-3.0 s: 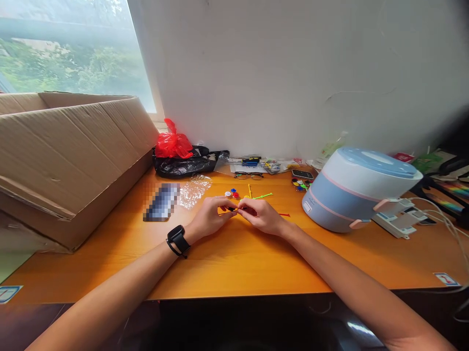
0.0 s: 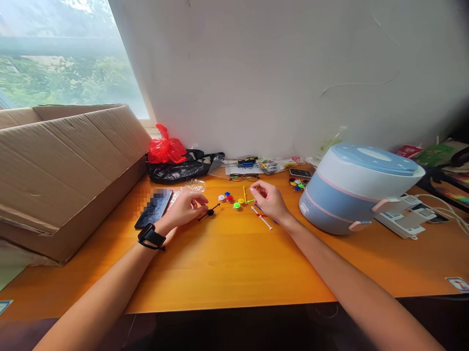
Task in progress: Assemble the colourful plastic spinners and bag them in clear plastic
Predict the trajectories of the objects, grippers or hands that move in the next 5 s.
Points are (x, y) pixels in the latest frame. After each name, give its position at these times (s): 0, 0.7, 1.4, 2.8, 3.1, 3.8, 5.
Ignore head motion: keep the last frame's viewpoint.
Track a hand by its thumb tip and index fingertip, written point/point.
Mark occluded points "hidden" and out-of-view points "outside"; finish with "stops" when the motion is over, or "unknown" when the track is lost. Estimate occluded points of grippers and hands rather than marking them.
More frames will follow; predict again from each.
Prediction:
green plastic arrow: (251, 201) (251, 201) (252, 177) (292, 221) (280, 209) (254, 184) (225, 197)
green round spinner base: (237, 206) (237, 206) (239, 208) (234, 219) (235, 220) (233, 221) (232, 217)
left hand: (210, 206)/(209, 205) (210, 209)/(214, 202) (239, 223)/(243, 219) (239, 219)/(240, 214) (239, 221)/(239, 216) (237, 220)/(238, 216) (235, 214)/(235, 211)
right hand: (251, 189)/(251, 193) (260, 196)/(258, 199) (258, 189)/(254, 188) (300, 244)/(299, 239) unknown

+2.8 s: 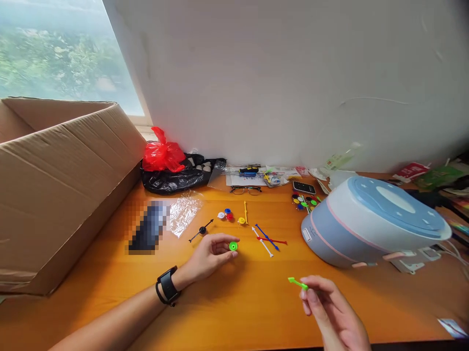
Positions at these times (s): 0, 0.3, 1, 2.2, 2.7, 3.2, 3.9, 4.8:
green plastic arrow: (301, 285) (291, 271) (268, 242) (228, 246) (227, 246) (230, 245) (233, 246) (230, 235)
green round spinner base: (233, 247) (234, 248) (232, 250) (231, 246) (230, 245) (232, 243) (234, 245) (229, 235)
left hand: (239, 254)/(240, 244) (239, 257)/(239, 246) (237, 256)/(237, 247) (235, 248)/(234, 242) (239, 245)/(237, 244) (240, 246)/(237, 244) (241, 257)/(237, 241) (229, 238)/(227, 234)

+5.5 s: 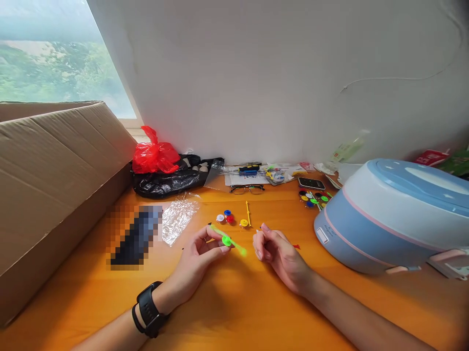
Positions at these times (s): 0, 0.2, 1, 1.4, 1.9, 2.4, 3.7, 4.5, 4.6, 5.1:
green plastic arrow: (228, 241) (229, 243) (230, 248) (231, 248) (212, 244) (210, 236) (204, 240) stops
green round spinner base: (226, 241) (228, 243) (227, 250) (219, 249) (209, 248) (206, 239) (203, 241) stops
yellow plastic arrow: (248, 214) (248, 214) (248, 214) (248, 214) (248, 214) (247, 218) (245, 251) (245, 250) (244, 249) (244, 231)
yellow round spinner base: (244, 222) (244, 222) (244, 222) (244, 222) (244, 222) (244, 232) (239, 261) (235, 263) (233, 259) (234, 252)
left hand: (231, 247)/(220, 244) (233, 250)/(220, 248) (219, 255)/(233, 251) (227, 255)/(227, 263) (214, 240)/(214, 236) (216, 234)/(223, 232) (235, 270)/(247, 273) (236, 263)/(241, 261) (238, 262)/(239, 258) (242, 262)/(238, 250)
right hand: (261, 225)/(265, 258) (260, 226)/(261, 255) (234, 264)/(230, 260) (240, 252)/(242, 261) (248, 242)/(244, 218) (247, 251)/(240, 231) (248, 246)/(240, 245) (245, 254)/(243, 249) (246, 254)/(245, 253) (254, 238)/(252, 242)

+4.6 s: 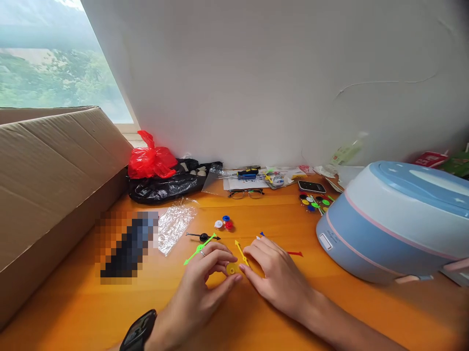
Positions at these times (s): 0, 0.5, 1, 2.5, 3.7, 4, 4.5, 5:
yellow plastic arrow: (243, 257) (243, 240) (239, 256) (226, 281) (221, 265) (221, 266) (217, 269) (221, 271)
yellow round spinner base: (232, 269) (233, 262) (231, 261) (231, 272) (222, 258) (222, 258) (217, 261) (222, 264)
left hand: (237, 273)/(238, 268) (241, 272)/(237, 259) (242, 275)/(239, 254) (233, 271)/(236, 265) (222, 253)/(221, 248) (222, 252)/(223, 250) (218, 251)/(221, 252) (219, 256)/(224, 251)
right hand: (246, 263)/(244, 262) (254, 246)/(252, 250) (245, 258)/(241, 247) (245, 272)/(242, 277) (261, 256)/(247, 270) (277, 240)/(282, 301) (283, 228)/(272, 279) (267, 249)/(244, 274)

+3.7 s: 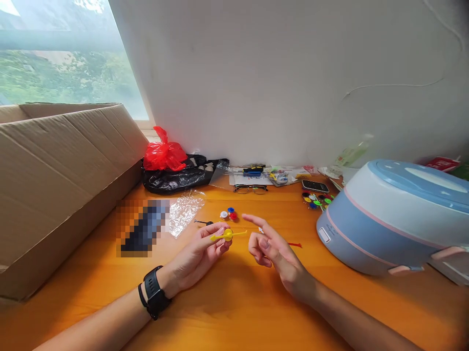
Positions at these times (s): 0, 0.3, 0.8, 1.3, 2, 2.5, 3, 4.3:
yellow plastic arrow: (229, 235) (228, 235) (225, 236) (228, 240) (226, 236) (226, 232) (231, 233) (234, 227)
yellow round spinner base: (228, 235) (228, 234) (224, 236) (228, 240) (226, 236) (226, 232) (230, 232) (235, 226)
left hand: (228, 233)/(227, 230) (228, 232)/(228, 232) (225, 230)/(227, 233) (225, 235)/(230, 233) (226, 230)/(225, 228) (227, 229)/(225, 226) (227, 231)/(225, 232) (217, 228)/(215, 223)
right hand: (262, 235)/(249, 249) (277, 223)/(280, 275) (283, 214)/(272, 259) (268, 231)/(246, 253) (264, 239)/(258, 272) (269, 232)/(262, 265) (268, 221)/(263, 249) (245, 237)/(246, 239)

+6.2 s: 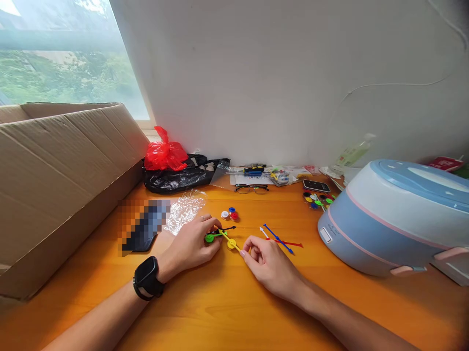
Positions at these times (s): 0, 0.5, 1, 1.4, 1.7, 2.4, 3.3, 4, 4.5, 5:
green plastic arrow: (211, 236) (218, 234) (218, 234) (218, 234) (214, 235) (220, 235) (223, 239) stops
green round spinner base: (210, 238) (211, 238) (213, 238) (213, 238) (212, 238) (219, 237) (222, 241) stops
left hand: (216, 239)/(221, 235) (231, 243)/(238, 223) (225, 240)/(231, 218) (210, 232)/(218, 222) (206, 246)/(211, 234) (216, 240)/(219, 230) (217, 248)/(222, 229) (210, 244)/(216, 241) (215, 243)/(224, 230) (209, 243)/(215, 239)
right hand: (241, 251)/(246, 259) (246, 252)/(230, 244) (254, 234)/(252, 230) (245, 257)/(230, 254) (247, 252)/(234, 252) (247, 253)/(235, 248) (247, 244)/(241, 246) (246, 246)/(240, 247) stops

